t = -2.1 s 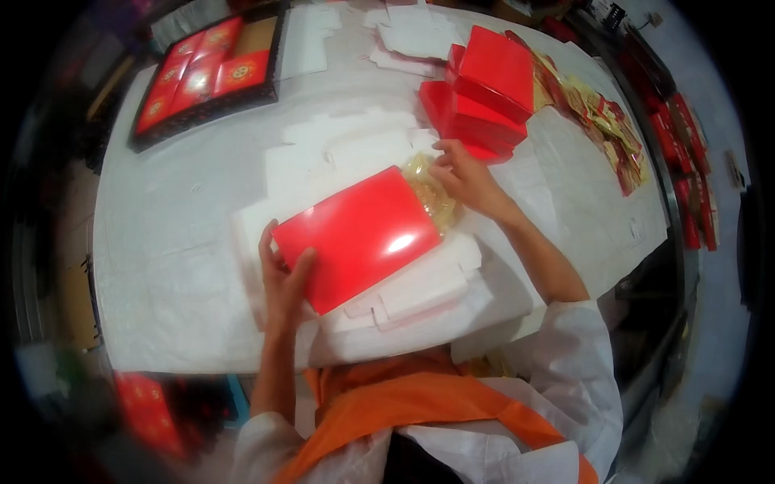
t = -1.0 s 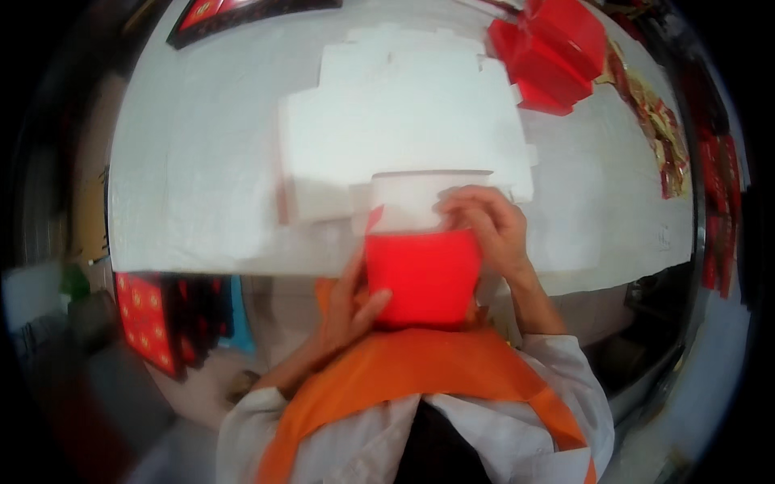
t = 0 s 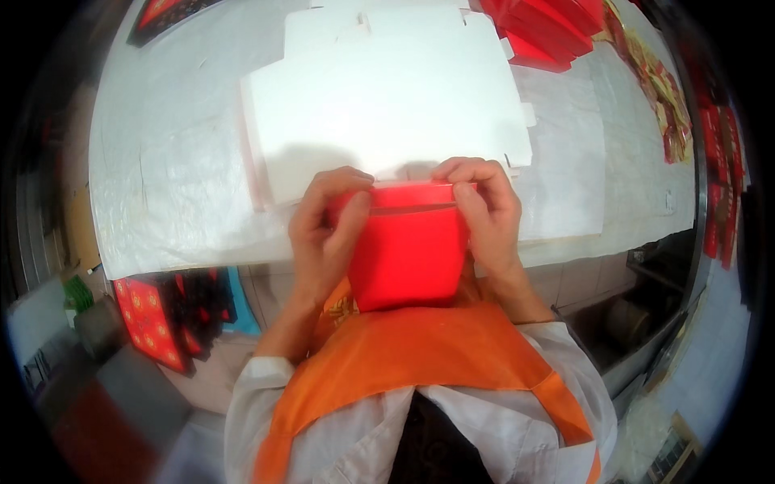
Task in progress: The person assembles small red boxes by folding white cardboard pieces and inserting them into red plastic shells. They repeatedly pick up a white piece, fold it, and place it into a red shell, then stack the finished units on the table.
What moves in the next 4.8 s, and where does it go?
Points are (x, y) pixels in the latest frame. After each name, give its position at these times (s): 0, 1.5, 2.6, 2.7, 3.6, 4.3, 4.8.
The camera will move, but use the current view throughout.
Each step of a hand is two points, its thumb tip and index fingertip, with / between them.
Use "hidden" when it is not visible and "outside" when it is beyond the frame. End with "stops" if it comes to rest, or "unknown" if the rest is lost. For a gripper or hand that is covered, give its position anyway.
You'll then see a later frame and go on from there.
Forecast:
red cardboard box: (407, 246) (354, 207) hidden outside outside stops
red cardboard box (white inside, folded from a flat blank): (387, 99) (387, 99) (387, 99) (387, 99) (387, 99) (387, 99) (370, 98)
left hand: (360, 197)/(361, 183) (334, 276)/(374, 223) outside outside (281, 130)/(249, 113) (284, 128)/(251, 107) (285, 130)/(263, 110)
right hand: (457, 190)/(454, 179) (377, 53)/(370, 65) (645, 3)/outside outside (512, 113)/(516, 88) stops

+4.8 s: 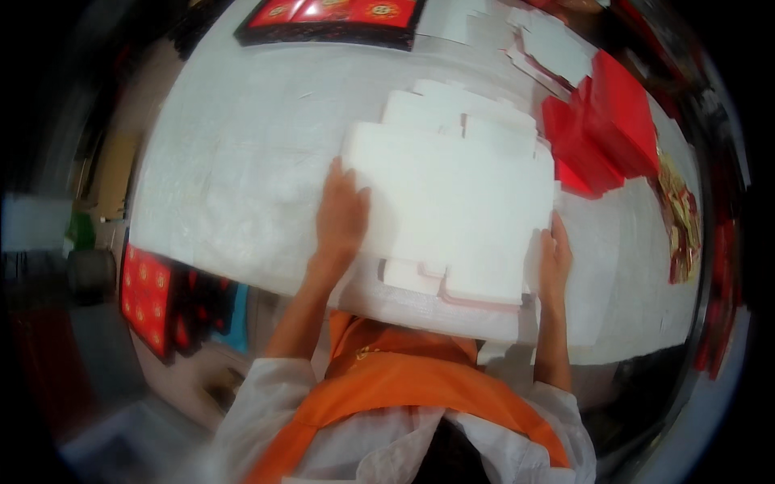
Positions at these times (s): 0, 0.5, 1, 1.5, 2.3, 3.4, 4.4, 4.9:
red cardboard box (white inside, folded from a flat blank): (451, 203) (450, 205) (441, 219) (462, 272) (443, 329) (451, 338) (448, 338) (446, 332)
left hand: (361, 194)/(347, 168) (364, 198)/(354, 166) (322, 201)/(331, 128) (429, 248)/(416, 233) (435, 300)/(433, 286) (444, 318)/(446, 297) (453, 313)/(453, 305) (446, 302)/(449, 296)
right hand: (547, 232)/(554, 214) (556, 237)/(561, 218) (581, 245)/(587, 224) (536, 292)/(529, 262) (464, 279)/(447, 277) (469, 295)/(449, 280) (479, 315)/(465, 293) (481, 310)/(472, 292)

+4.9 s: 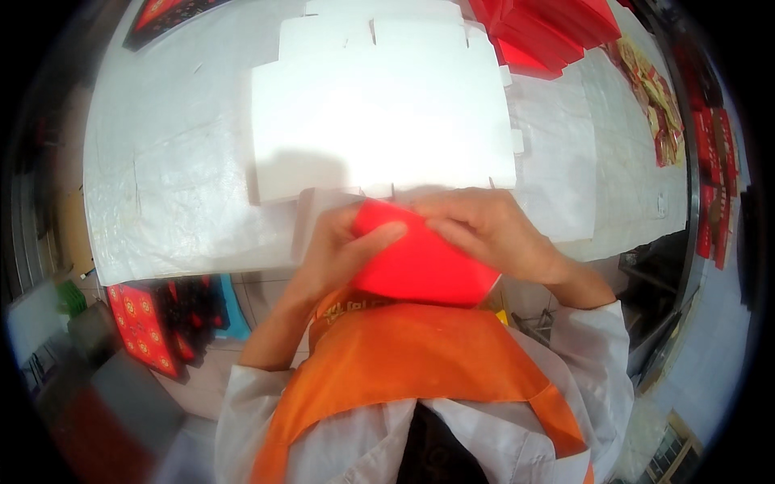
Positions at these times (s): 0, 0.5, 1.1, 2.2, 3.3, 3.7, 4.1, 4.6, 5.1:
red cardboard box (white inside, folded from a flat blank): (418, 260) (393, 212) (401, 225) (399, 242) (404, 254) (404, 256) (403, 260) (398, 275) (399, 273)
left hand: (397, 227)/(401, 220) (357, 187)/(355, 169) (371, 185)/(366, 175) (373, 203)/(374, 197) (375, 232)/(381, 220) (376, 229)/(381, 220) (377, 225)/(383, 215) (374, 254)/(378, 248) (374, 255)/(378, 243)
right hand: (440, 227)/(423, 208) (462, 252)/(434, 169) (434, 184)/(408, 173) (420, 191)/(409, 186) (395, 210)/(366, 186) (395, 215)/(366, 195) (399, 226)/(372, 197) (408, 255)/(383, 234) (411, 259)/(395, 238)

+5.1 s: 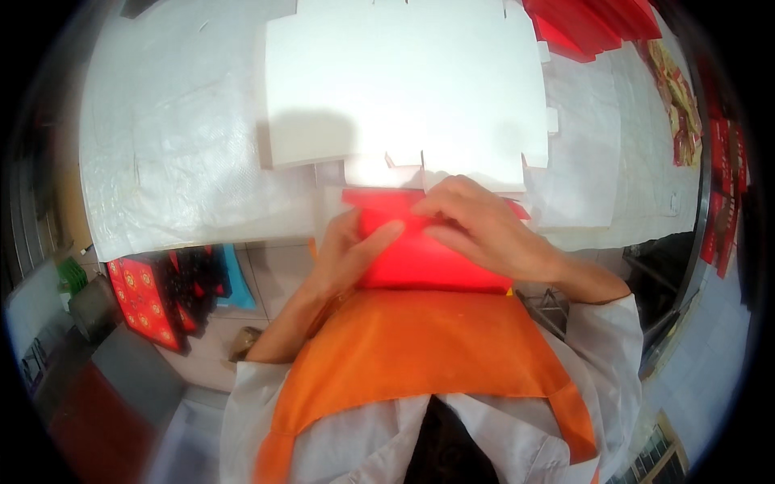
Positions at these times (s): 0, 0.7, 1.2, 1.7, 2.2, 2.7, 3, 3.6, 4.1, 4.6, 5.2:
red cardboard box (white inside, folded from a flat blank): (424, 248) (412, 251) (408, 249) (400, 246) (398, 247) (400, 158) (383, 134) outside outside outside (333, 2)
left hand: (397, 227)/(400, 214) (382, 246)/(393, 240) (389, 246)/(394, 223) (370, 251)/(377, 228) (374, 249)/(378, 225) (367, 152)/(372, 146) (363, 78)/(364, 85) (426, 118)/(412, 80) (412, 79)/(363, 43) (415, 92)/(375, 51) (390, 82)/(356, 48)
right hand: (440, 234)/(424, 211) (429, 240)/(396, 203) (430, 242)/(403, 190) (434, 237)/(400, 217) (439, 245)/(403, 219) (478, 221)/(475, 113) (480, 185)/(483, 94) (483, 58)/(513, 17) (451, 69)/(459, 24) (467, 66)/(460, 22) (452, 91)/(443, 39)

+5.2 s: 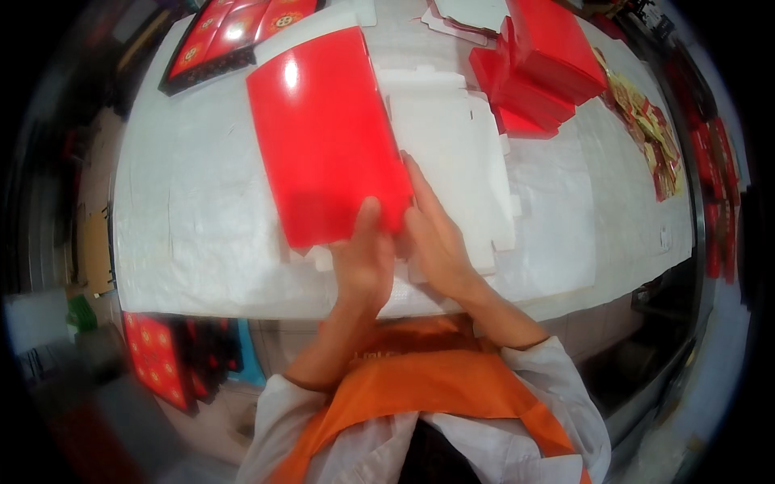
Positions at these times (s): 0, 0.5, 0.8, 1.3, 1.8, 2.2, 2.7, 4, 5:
red cardboard box (white inside, folded from a flat blank): (329, 139) (329, 148) (326, 146) (391, 179) (388, 290) (408, 312) (408, 304) (413, 302) (400, 190)
left hand: (371, 203)/(349, 172) (382, 210)/(365, 184) (377, 205)/(359, 182) (416, 260)/(417, 240) (340, 269)/(323, 229) (352, 280)/(354, 268) (372, 274)/(350, 251) (370, 268)/(365, 268) (339, 170)/(319, 148)
right hand: (415, 206)/(410, 161) (415, 203)/(413, 164) (411, 210)/(405, 169) (434, 194)/(464, 132) (432, 299)/(457, 242) (456, 273)/(450, 248) (466, 256)/(458, 258) (470, 248)/(444, 258) (581, 102)/(588, 90)

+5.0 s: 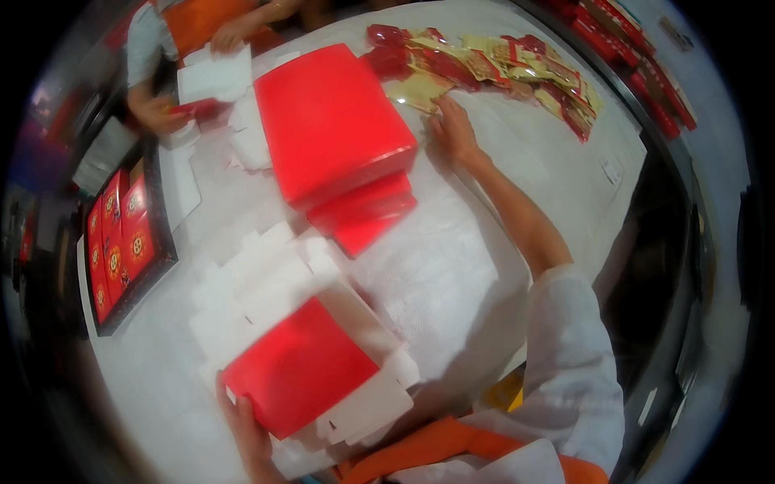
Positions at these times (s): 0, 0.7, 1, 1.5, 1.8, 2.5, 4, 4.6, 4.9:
red cardboard box (white inside, folded from a flat blank): (300, 367) (314, 371) (322, 382) (322, 393) (319, 393) (314, 425) (346, 477) (350, 471) (408, 386)
gold and red snack packet: (418, 92) (493, 138) (476, 259) (375, 318) (358, 323) hidden hidden hidden hidden
left hand: (241, 394)/(221, 372) (260, 398)/(246, 383) (265, 412)/(247, 390) (274, 419)/(257, 399) (272, 421)/(255, 402) (291, 450)/(268, 439) (310, 463)/(306, 460) (314, 465)/(291, 453) (378, 461)/(351, 435)
right hand: (430, 117)/(431, 97) (521, 135)/(515, 132) (520, 238)/(512, 240) (370, 300)/(361, 295) (367, 326)/(353, 291) (364, 413)/(342, 380) (354, 435)/(348, 434) (366, 442)/(359, 439) (441, 316)/(433, 306)

